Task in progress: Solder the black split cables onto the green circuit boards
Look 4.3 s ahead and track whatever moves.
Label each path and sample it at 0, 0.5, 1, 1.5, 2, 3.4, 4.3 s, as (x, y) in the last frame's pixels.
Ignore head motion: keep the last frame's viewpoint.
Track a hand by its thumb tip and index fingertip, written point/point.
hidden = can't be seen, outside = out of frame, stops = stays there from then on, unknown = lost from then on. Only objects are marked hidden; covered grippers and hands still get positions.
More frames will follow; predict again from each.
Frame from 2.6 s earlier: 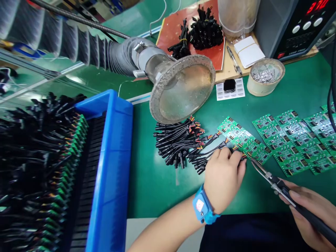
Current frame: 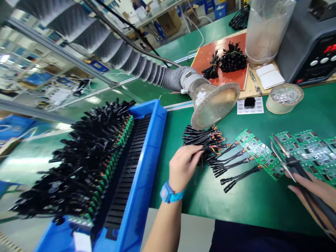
soldering iron: (295, 182) (286, 165) (284, 170) (289, 168) (289, 167) (290, 169) (292, 167)
black split cable: (202, 150) (256, 176) (258, 185) (252, 189) (257, 188) (254, 184) (252, 182)
left hand: (202, 152)/(203, 148) (268, 173)/(257, 165) (272, 183)/(261, 176) (267, 177)/(271, 190) (272, 179)/(274, 176) (267, 176)/(265, 170) (266, 173)/(257, 167)

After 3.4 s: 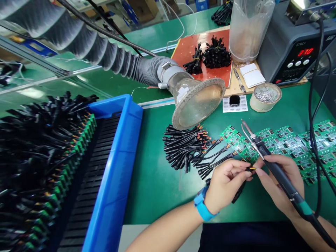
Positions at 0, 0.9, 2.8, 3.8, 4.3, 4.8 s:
soldering iron: (273, 166) (275, 163) hidden hidden (300, 210) (291, 207)
black split cable: (242, 183) (239, 181) (245, 175) stops
left hand: (254, 174)/(250, 168) (252, 171)/(243, 165) (250, 176)/(249, 169) stops

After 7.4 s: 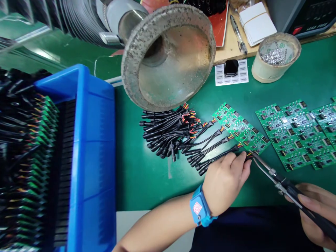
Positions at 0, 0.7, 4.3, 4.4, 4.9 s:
soldering iron: (295, 194) hidden hidden (297, 192) (295, 178)
left hand: (249, 163)/(246, 155) (249, 162)/(246, 154) (241, 166)/(251, 155) (241, 166)/(251, 154) (244, 167)/(251, 154)

